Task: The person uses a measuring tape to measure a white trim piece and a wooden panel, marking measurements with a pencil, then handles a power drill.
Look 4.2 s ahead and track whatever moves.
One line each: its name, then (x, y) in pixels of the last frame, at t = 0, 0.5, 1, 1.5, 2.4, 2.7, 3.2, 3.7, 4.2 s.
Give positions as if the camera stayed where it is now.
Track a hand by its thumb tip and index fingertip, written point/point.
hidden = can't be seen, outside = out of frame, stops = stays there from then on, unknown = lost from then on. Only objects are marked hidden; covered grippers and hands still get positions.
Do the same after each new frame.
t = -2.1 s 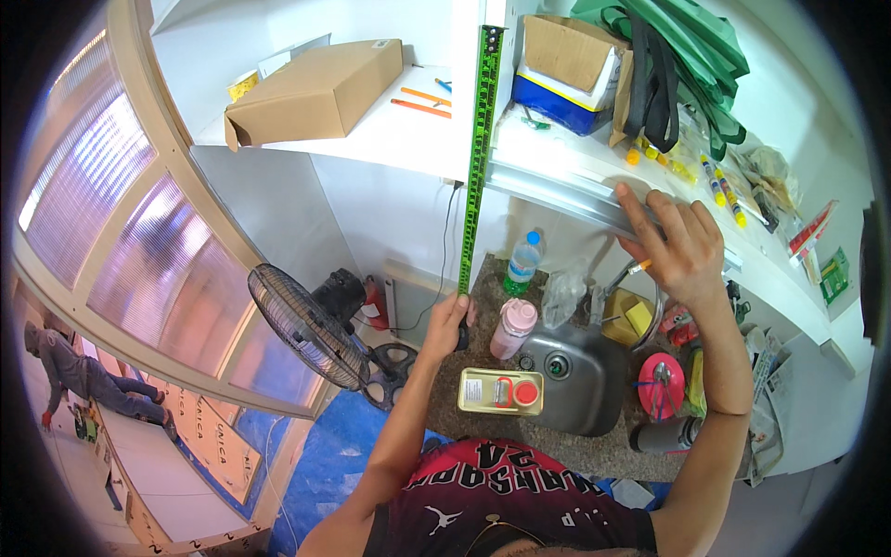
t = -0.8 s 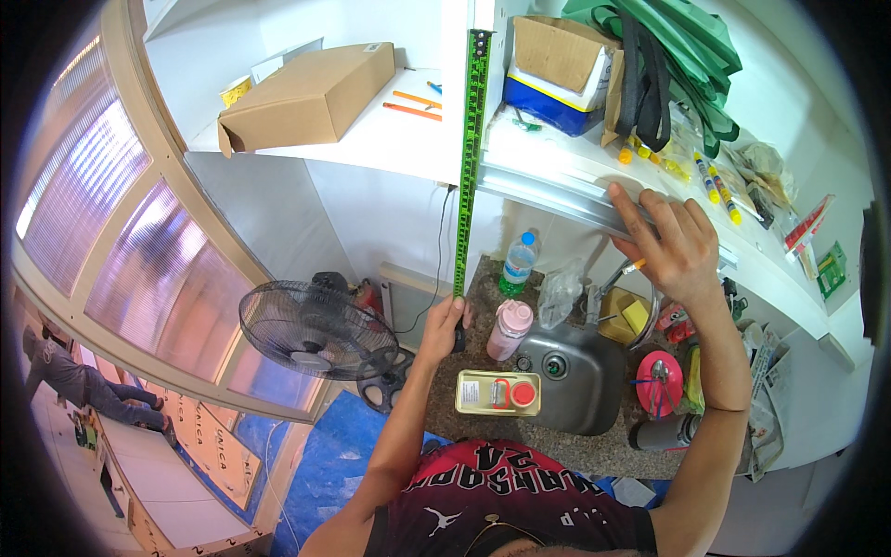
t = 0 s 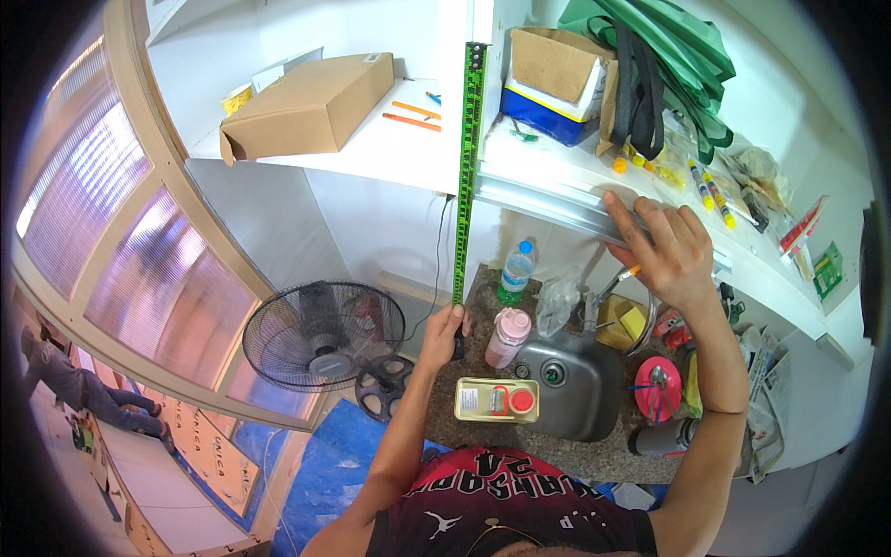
black tape measure with green blade: (458, 344) (460, 344) (461, 345) (462, 343) (461, 344) (461, 344) (462, 349) (441, 455) (461, 537)
white metal trim piece: (585, 216) (586, 216) (586, 216) (585, 215) (585, 215) (586, 214) (593, 221) (654, 251) (773, 331)
yellow pencil: (628, 273) (630, 273) (630, 273) (630, 273) (630, 273) (630, 272) (633, 277) (669, 304) (792, 426)
left hand: (459, 307)/(465, 323) (461, 306)/(466, 323) (461, 307)/(466, 323) (462, 307)/(466, 324) (462, 306)/(466, 324) (462, 307)/(466, 324) (462, 311)/(469, 328) (407, 426)/(416, 439) (466, 536)/(450, 517)

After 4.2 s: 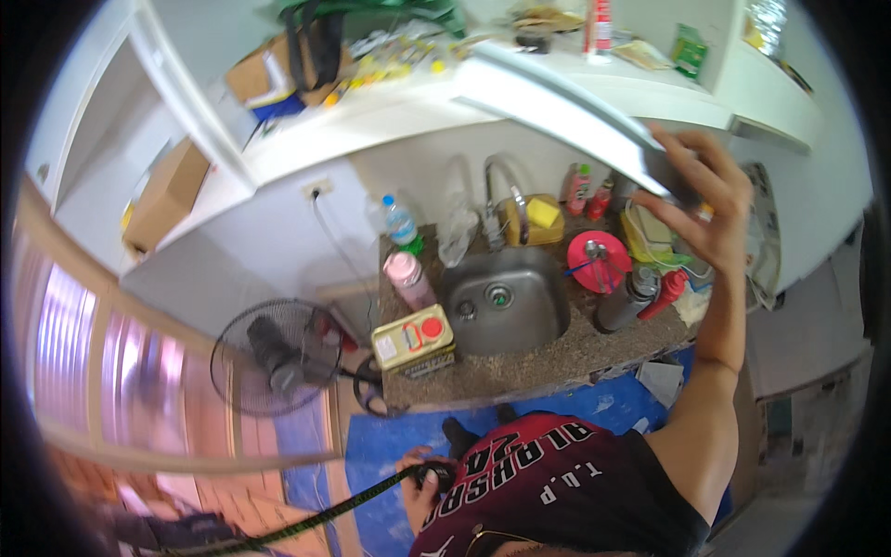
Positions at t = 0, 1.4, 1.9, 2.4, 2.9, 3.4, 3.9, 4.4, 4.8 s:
black tape measure with green blade: (437, 476) hidden outside outside (260, 537) (208, 500) (175, 471) (157, 410) (145, 363)
white metal trim piece: (585, 123) (565, 389) (352, 524) (193, 553) (159, 489) (146, 421) (154, 387) (173, 304) (170, 275)
left hand: (437, 473)/(420, 461) outside outside outside outside (221, 524)/(225, 526) (170, 464)/(173, 465) (155, 402)/(157, 405) (146, 357)/(148, 359)
right hand: (644, 202)/(655, 128) (585, 396)/(596, 375) (415, 494)/(403, 473) (245, 536)/(242, 526) (184, 476)/(191, 481) (175, 410)/(180, 413) (182, 380)/(191, 382) (196, 303)/(203, 299) (194, 281)/(198, 274)

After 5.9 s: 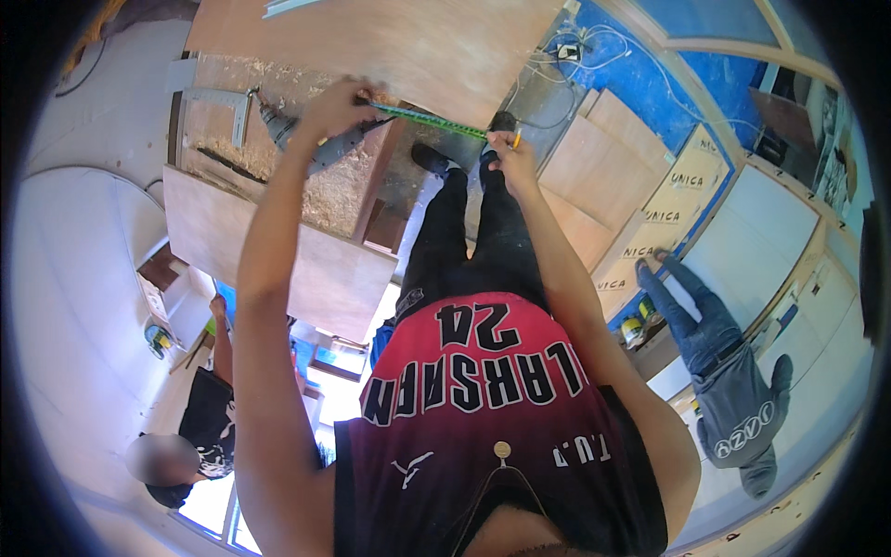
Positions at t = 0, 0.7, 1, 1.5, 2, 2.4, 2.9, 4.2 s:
black tape measure with green blade: (365, 97) (289, 77) (303, 78) (348, 90) (364, 96) (367, 98) (370, 100) (380, 103)
yellow pencil: (517, 139) (500, 142) (525, 136) (447, 111) (445, 123) stops
left hand: (378, 110)/(371, 92) (301, 75)/(286, 67) stops
right hand: (490, 134)/(488, 137) (473, 137)/(481, 142) (503, 111)/(496, 112) (426, 105)/(427, 102) (421, 120)/(428, 115) stops

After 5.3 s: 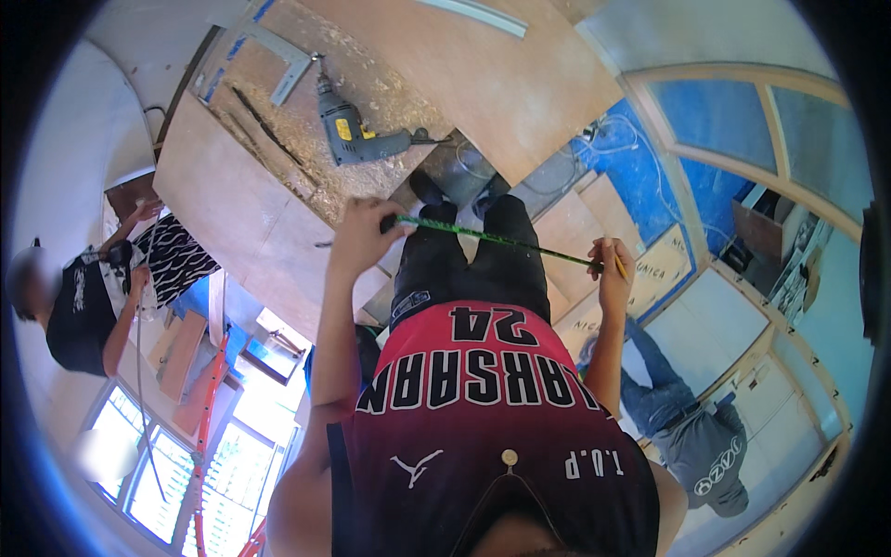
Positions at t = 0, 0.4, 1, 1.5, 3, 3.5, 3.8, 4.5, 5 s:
black tape measure with green blade: (388, 223) (400, 275) (510, 321) (506, 288) (471, 232) (472, 278) (470, 275) (465, 254) (305, 163)
yellow pencil: (618, 265) (686, 198) (724, 154) (689, 175) (492, 171) (479, 173) (479, 174) (509, 254) (588, 213)
left hand: (407, 230)/(398, 216) (424, 265)/(404, 234) (508, 301)/(496, 287) (519, 287)/(501, 276) (466, 212)/(474, 208) (473, 261)/(479, 260) (469, 259)/(475, 256) (480, 256)/(460, 229) (300, 151)/(287, 155)
right hand: (606, 238)/(595, 245) (647, 185)/(654, 174) (688, 144)/(690, 125) (653, 166)/(651, 153) (480, 161)/(487, 155) (475, 156)/(479, 160) (475, 157)/(478, 161) (486, 246)/(486, 242) (567, 204)/(571, 204)

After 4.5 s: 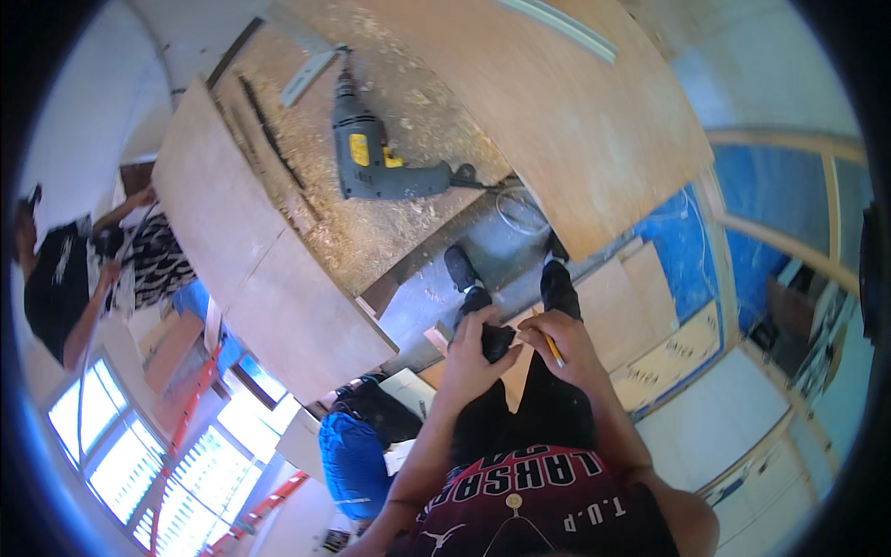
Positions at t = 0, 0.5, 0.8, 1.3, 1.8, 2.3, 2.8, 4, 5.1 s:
black tape measure with green blade: (496, 341) (308, 185) (323, 154) (312, 154) (312, 154) (312, 154) (312, 154) (316, 155) (573, 282)
yellow pencil: (553, 350) (652, 307) (671, 294) (696, 285) hidden hidden hidden hidden hidden
left hand: (514, 346)/(496, 309) (305, 168)/(289, 170) (315, 136)/(306, 138) (369, 136)/(323, 126) (372, 136)/(324, 127) (379, 132)/(327, 124) (424, 245)/(400, 237) (310, 156)/(284, 141) (576, 291)/(558, 277)
right hand: (525, 336)/(526, 329) (630, 293)/(633, 293) (649, 282)/(645, 287) (675, 266)/(659, 257) (682, 271)/(668, 252) (678, 269)/(664, 253) (688, 272)/(671, 257) (694, 270)/(676, 252) (592, 312)/(557, 270)

